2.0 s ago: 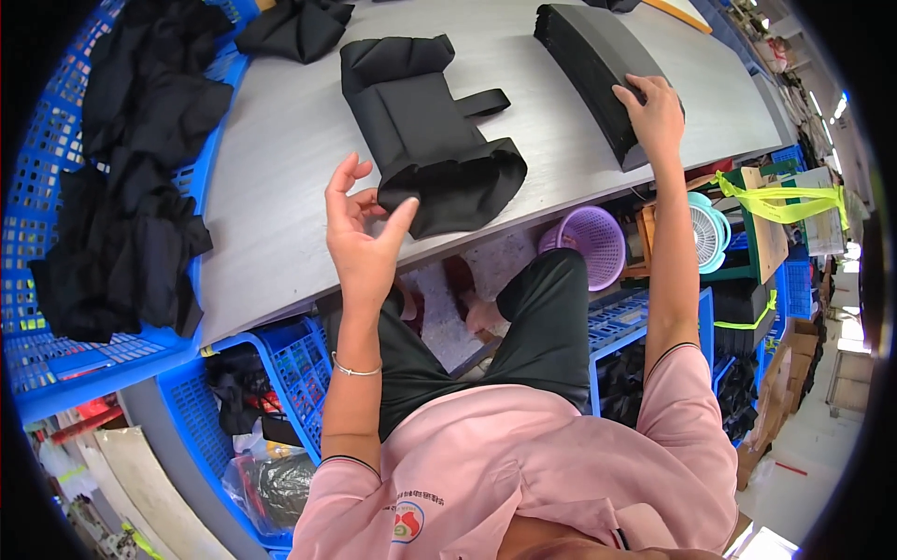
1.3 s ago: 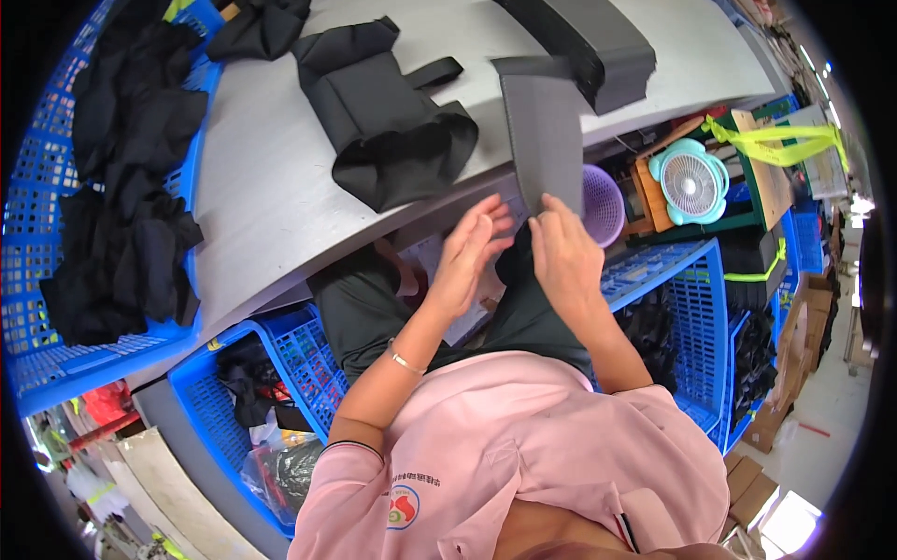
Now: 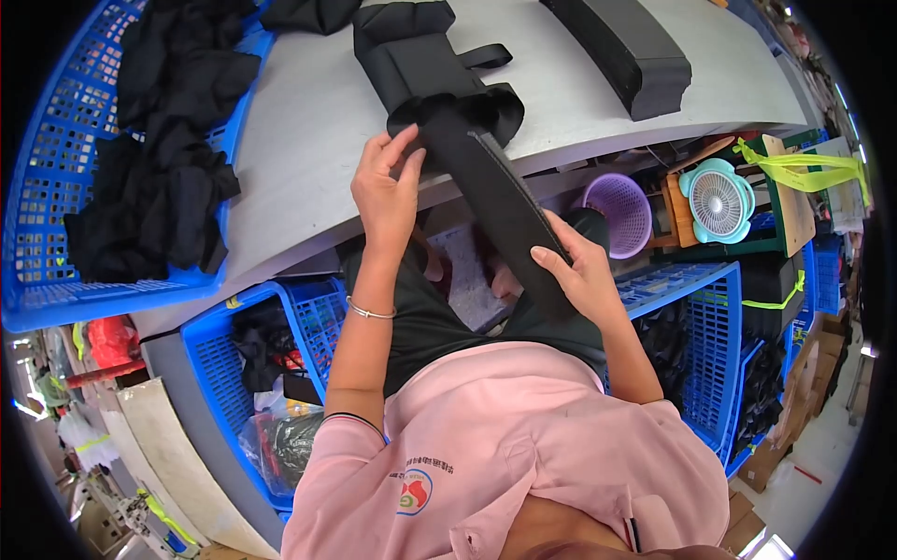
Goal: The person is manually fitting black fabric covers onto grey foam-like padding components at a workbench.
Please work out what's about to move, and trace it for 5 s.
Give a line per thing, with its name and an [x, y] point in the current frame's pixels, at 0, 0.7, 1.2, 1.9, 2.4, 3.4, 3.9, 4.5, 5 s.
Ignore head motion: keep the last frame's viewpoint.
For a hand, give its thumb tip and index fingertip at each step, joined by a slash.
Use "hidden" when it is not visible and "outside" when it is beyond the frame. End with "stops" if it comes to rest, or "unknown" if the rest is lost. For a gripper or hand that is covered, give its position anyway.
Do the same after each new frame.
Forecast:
black fabric cover with strap: [426, 73] [419, 74] [492, 122] [539, 112] [528, 127] [484, 96] [511, 111] [494, 127] [463, 190]
grey foam padding strip: [502, 207] [491, 168] [506, 235] [553, 215] hidden hidden hidden hidden hidden
left hand: [417, 156]/[414, 134] [434, 150]/[458, 117] [472, 258]/[457, 213] [509, 198]/[520, 157] [505, 218]/[515, 166] [480, 228]/[489, 223] [509, 218]/[515, 205] [477, 225]/[486, 221] [435, 208]/[452, 203]
right hand: [536, 252]/[535, 213] [510, 205]/[489, 162] [516, 153]/[509, 139] [564, 148]/[539, 133] [549, 146]/[528, 138] [462, 194]/[465, 168] [477, 184]/[481, 175] [471, 195]/[483, 193] [485, 285]/[483, 278]

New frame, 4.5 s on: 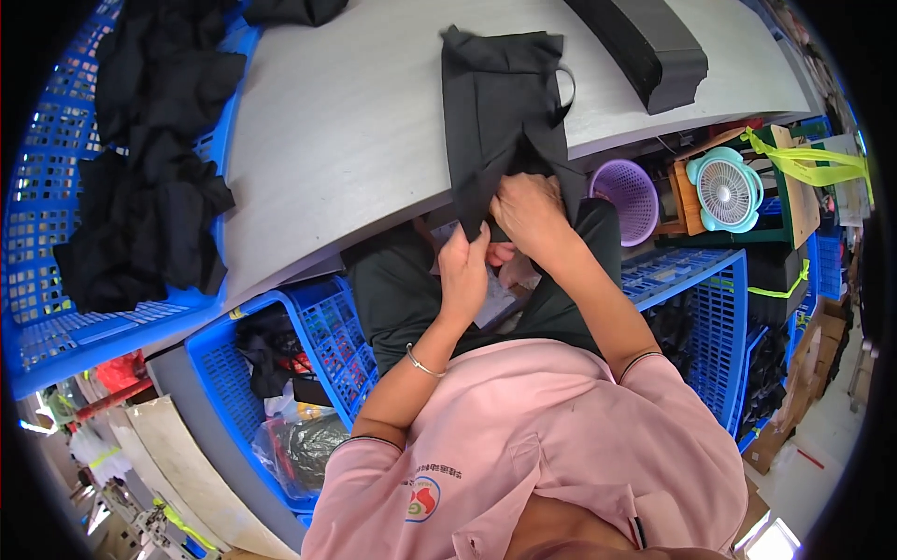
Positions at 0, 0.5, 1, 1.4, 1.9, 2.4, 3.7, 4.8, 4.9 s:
black fabric cover with strap: [502, 123] [472, 193] [491, 249] [509, 257] [681, 329] hidden hidden hidden hidden
black fabric cover with strap: hidden hidden hidden hidden hidden hidden [394, 117] [516, 176] [521, 175]
left hand: [487, 229]/[495, 223] [444, 215]/[460, 207] [456, 257]/[457, 238] [484, 250]/[484, 227] [535, 239]/[536, 222] [499, 245]/[500, 233] [352, 165]/[315, 147] [550, 301]/[558, 287] [553, 307]/[562, 292]
right hand: [481, 197]/[493, 194] [501, 297]/[498, 289] [543, 266]/[525, 236] [548, 255]/[558, 238] [704, 350]/[709, 346] [704, 419]/[717, 420] [522, 225]/[503, 201] [466, 137]/[468, 116] [468, 127]/[470, 107]

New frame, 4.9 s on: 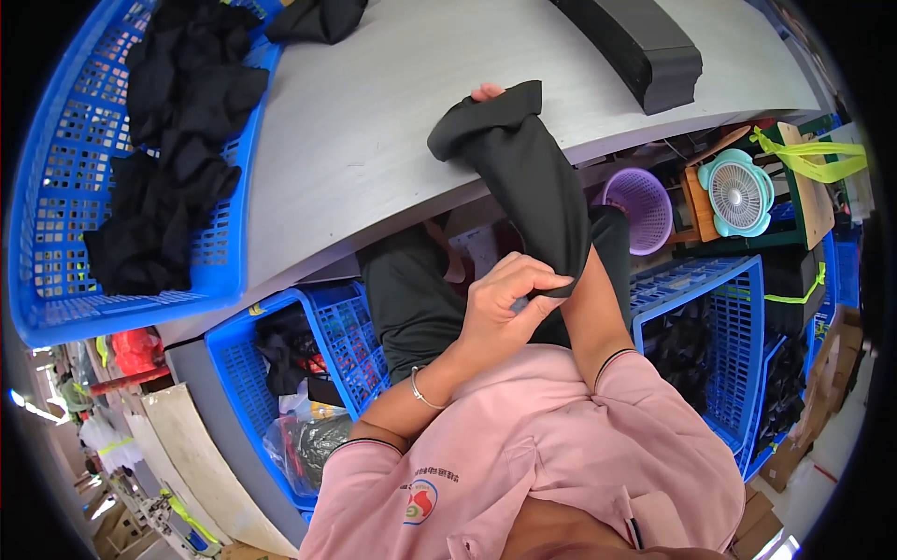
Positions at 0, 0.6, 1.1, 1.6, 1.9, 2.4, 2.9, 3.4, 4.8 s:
black fabric cover with strap: [524, 175] [526, 184] [419, 200] [476, 220] [490, 275] [509, 298] [444, 282] [489, 271] [435, 116]
left hand: [552, 300]/[560, 284] [545, 276]/[552, 269] [347, 106]/[354, 111] [445, 186]/[454, 187] [436, 229]/[463, 223] [548, 248]/[553, 209] [467, 214]/[463, 185] [460, 265]/[463, 241] [403, 202]/[419, 196]
right hand: [477, 133]/[478, 114] [491, 151]/[466, 148] [492, 303]/[485, 288] [501, 180]/[504, 164] [519, 188]/[508, 201] [467, 263]/[462, 260] [496, 244]/[506, 222] [532, 150]/[512, 156] [541, 73]/[537, 62]

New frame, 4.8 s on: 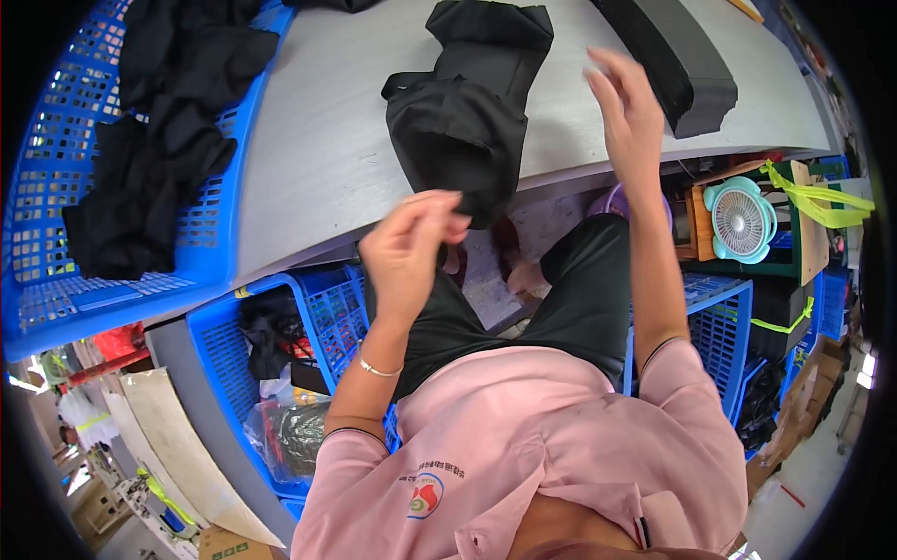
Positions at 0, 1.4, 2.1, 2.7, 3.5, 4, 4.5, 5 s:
black fabric cover with strap: [468, 109] [488, 94] [521, 70] [523, 70] [523, 70] [523, 70] [556, 76] [564, 113]
grey foam padding strip: [690, 42] [690, 42] [690, 42] [685, 28] [607, 265] [572, 213] [568, 195] [565, 224]
left hand: [421, 201]/[438, 195] [467, 124]/[451, 98] [456, 110]/[443, 71] [505, 190]/[496, 152] [609, 272]/[639, 244] [547, 225]/[532, 186] [520, 168]/[543, 142] [522, 233]/[508, 168]
right hand: [587, 81]/[583, 68] [517, 106]/[519, 104] [578, 124]/[597, 94] [682, 54]/[690, 62] [603, 351]/[608, 352] [602, 286]/[610, 247] [569, 199]/[576, 165] [589, 141]/[575, 127]

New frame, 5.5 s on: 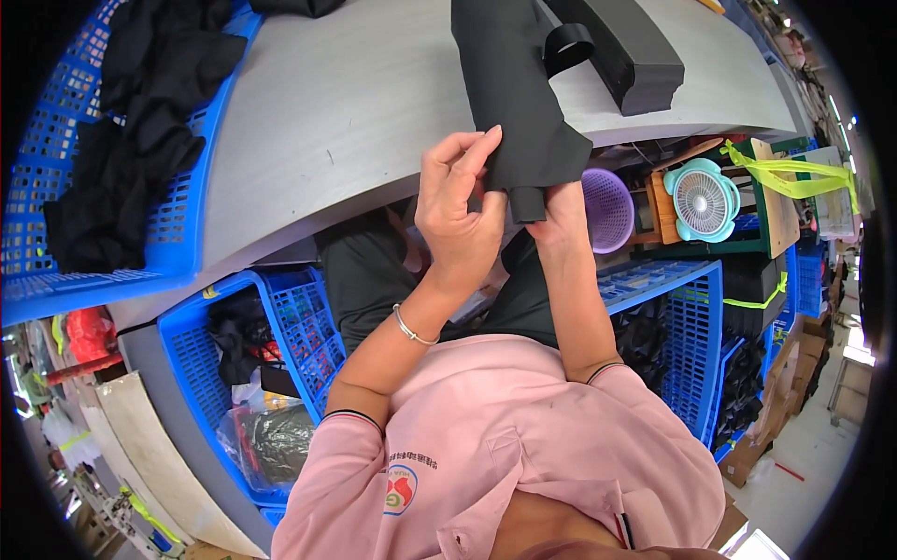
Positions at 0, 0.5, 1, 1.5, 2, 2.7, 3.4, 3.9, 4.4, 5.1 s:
black fabric cover with strap: [516, 95] [500, 109] [496, 107] [490, 97] [458, 88] [447, 159] [497, 223] [639, 326] hidden hidden
grey foam padding strip: [527, 204] [507, 208] hidden hidden hidden hidden hidden hidden hidden hidden
left hand: [486, 183]/[498, 132] [485, 200]/[492, 150] [447, 202]/[442, 159] [439, 200]/[446, 194] [470, 210]/[476, 208] [432, 198]/[436, 190] [408, 221]/[428, 219] [503, 251]/[506, 233] [449, 213]/[450, 197] [214, 96]/[196, 89]
right hand: [544, 133]/[522, 120] [528, 140]/[504, 127] [502, 146]/[498, 127] [451, 177]/[447, 147] [437, 182]/[429, 153] [476, 276]/[471, 259] [509, 200]/[502, 205] [655, 326]/[647, 333] [642, 379]/[643, 379] [594, 249]/[595, 230]

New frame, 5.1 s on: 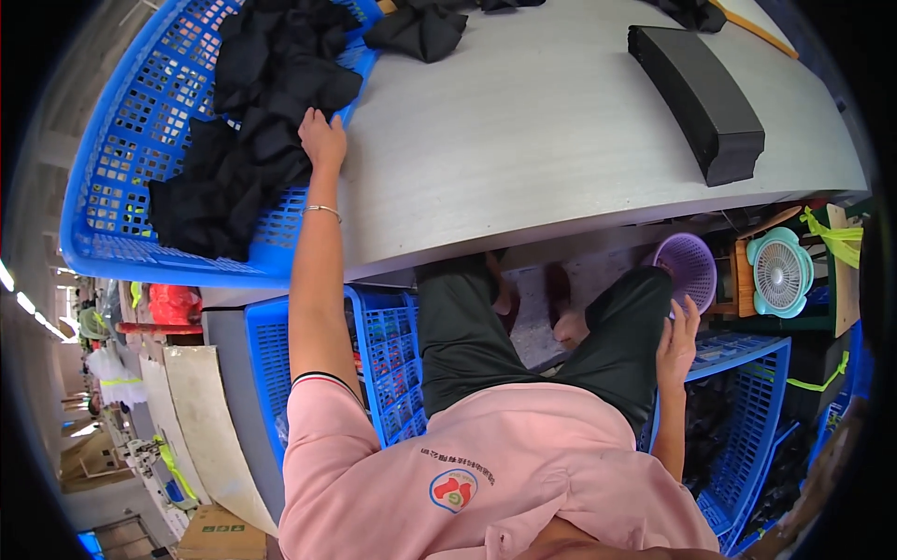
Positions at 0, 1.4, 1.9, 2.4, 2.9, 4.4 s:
black fabric cover: [287, 143] [539, 168] [553, 182] [586, 245] [613, 229] [571, 330]
left hand: [335, 119]/[318, 109] [541, 201]/[532, 175] [587, 289]/[592, 282] [535, 221]/[526, 207] [594, 281]/[573, 230] [545, 283]/[570, 276]
right hand: [671, 321]/[675, 302] [556, 250]/[549, 230] [533, 216]/[526, 184] [548, 217]/[549, 190] [571, 204]/[569, 171] [561, 249]/[559, 252]

